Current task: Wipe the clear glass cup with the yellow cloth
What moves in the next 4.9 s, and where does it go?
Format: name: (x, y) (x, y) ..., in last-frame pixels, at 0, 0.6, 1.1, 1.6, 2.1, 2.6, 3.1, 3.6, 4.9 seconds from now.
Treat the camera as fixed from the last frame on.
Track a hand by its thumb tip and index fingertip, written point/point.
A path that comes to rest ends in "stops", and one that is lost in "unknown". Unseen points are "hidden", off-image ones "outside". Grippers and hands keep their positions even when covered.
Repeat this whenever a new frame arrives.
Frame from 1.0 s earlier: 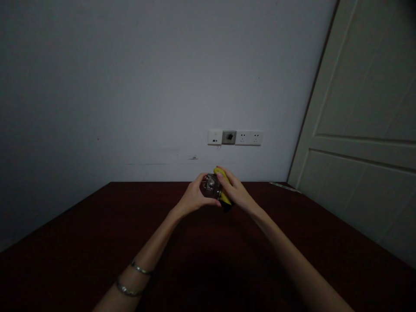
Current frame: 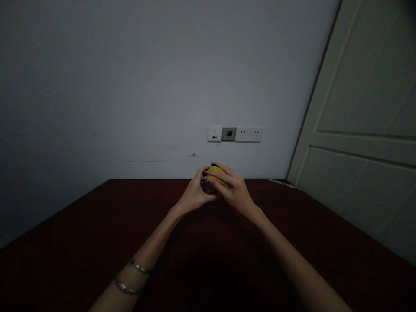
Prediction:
clear glass cup: (209, 183) (212, 184) (211, 183) (210, 182) (205, 181) (214, 183) (211, 181) (217, 178) (214, 183)
yellow cloth: (218, 176) (225, 186) (224, 186) (220, 179) (215, 179) (228, 187) (223, 180) (228, 179) (223, 177)
left hand: (220, 198)/(212, 168) (221, 199)/(212, 173) (221, 199)/(213, 172) (222, 194)/(211, 170) (219, 194)/(211, 171) (224, 196)/(218, 174) (220, 179)/(217, 186) (217, 187)/(212, 176) (226, 198)/(218, 172)
right hand: (213, 181)/(206, 172) (219, 174)/(214, 166) (221, 170)/(215, 164) (215, 180)/(210, 171) (212, 187)/(205, 178) (222, 171)/(216, 167) (215, 195)/(214, 163) (215, 182)/(220, 163) (221, 173)/(215, 167)

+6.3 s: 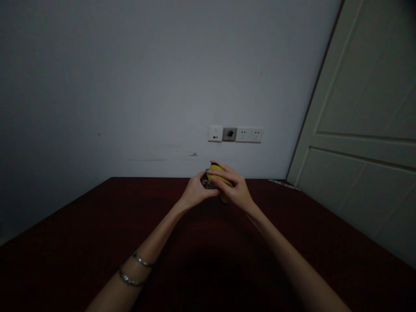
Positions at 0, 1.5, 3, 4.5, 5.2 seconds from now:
yellow cloth: (218, 175) (221, 182) (225, 180) (217, 175) (224, 181)
left hand: (220, 191)/(216, 176) (220, 197)/(217, 176) (220, 200)/(215, 174) (220, 196)/(213, 170) (222, 199)/(214, 171)
right hand: (214, 179)/(208, 172) (215, 184)/(212, 175) (212, 181)/(216, 161) (211, 180)/(205, 172) (215, 175)/(213, 167)

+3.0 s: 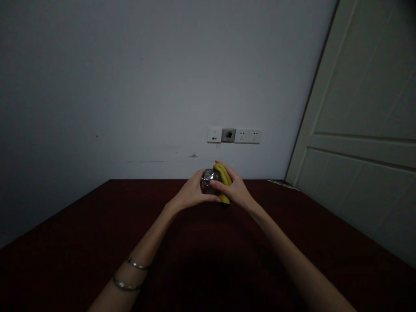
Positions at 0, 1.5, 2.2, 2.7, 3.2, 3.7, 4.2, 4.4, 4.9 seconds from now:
yellow cloth: (224, 180) (215, 175) (223, 181) (225, 183) (221, 175) (222, 179) (224, 184) (227, 184) (220, 181)
left hand: (219, 201)/(214, 174) (219, 197)/(212, 171) (221, 200)/(213, 172) (223, 198)/(217, 176) (223, 198)/(215, 175) (224, 195)/(215, 176) (226, 194)/(218, 176) (226, 194)/(219, 181) (220, 187)/(220, 188)
right hand: (211, 182)/(215, 161) (210, 180)/(203, 172) (214, 175)/(211, 167) (219, 172)/(216, 165) (213, 174)/(211, 168) (216, 173)/(213, 167) (220, 171)/(215, 165) (226, 173)/(218, 165) (210, 199)/(211, 166)

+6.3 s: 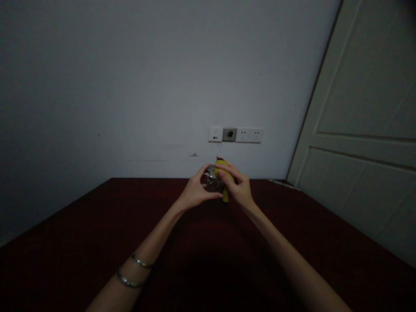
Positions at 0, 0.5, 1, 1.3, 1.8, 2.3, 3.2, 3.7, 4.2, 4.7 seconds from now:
yellow cloth: (224, 178) (218, 173) (219, 177) (227, 185) (221, 176) (224, 182) (228, 185) (224, 181) (224, 181) (220, 177)
left hand: (223, 197)/(215, 166) (217, 193)/(215, 165) (220, 195)/(215, 170) (225, 197)/(221, 174) (220, 192)/(217, 176) (223, 193)/(221, 176) (221, 188)/(220, 179) (218, 178)/(219, 182) (222, 199)/(216, 172) (221, 195)/(210, 169)
right hand: (221, 172)/(216, 166) (213, 181)/(206, 172) (214, 182)/(208, 176) (219, 171)/(215, 167) (213, 179)/(207, 174) (219, 177)/(214, 171) (224, 175)/(218, 165) (210, 193)/(214, 162) (212, 185)/(215, 163) (217, 176)/(210, 173)

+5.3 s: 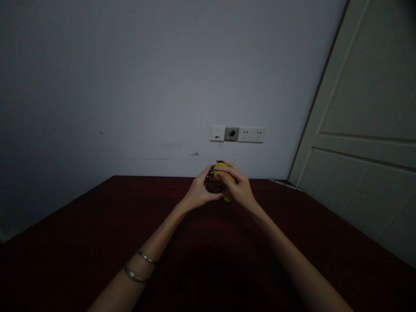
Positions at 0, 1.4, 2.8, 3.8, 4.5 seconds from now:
left hand: (224, 195)/(215, 165) (223, 192)/(218, 167) (224, 187)/(216, 168) (225, 186)/(217, 173) (221, 181)/(221, 181)
right hand: (221, 174)/(215, 170) (218, 181)/(211, 173) (223, 175)/(218, 168) (225, 174)/(217, 166) (213, 196)/(219, 161)

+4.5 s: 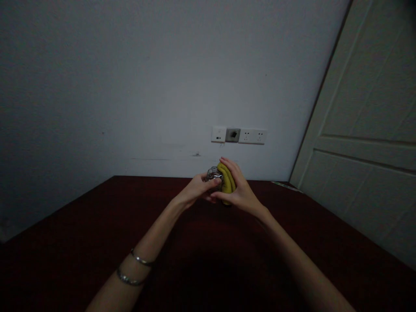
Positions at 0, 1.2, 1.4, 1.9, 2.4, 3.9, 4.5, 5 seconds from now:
left hand: (222, 181)/(222, 181) (225, 194)/(216, 167) (226, 197)/(218, 168) (225, 197)/(219, 168) (221, 196)/(218, 170) (222, 180)/(220, 175) (221, 196)/(209, 164) (223, 190)/(214, 170)
right hand: (213, 196)/(219, 160) (224, 172)/(217, 167) (226, 169)/(221, 165) (223, 172)/(218, 167) (218, 177)/(212, 171) (220, 185)/(221, 161) (220, 178)/(224, 160) (221, 173)/(218, 160)

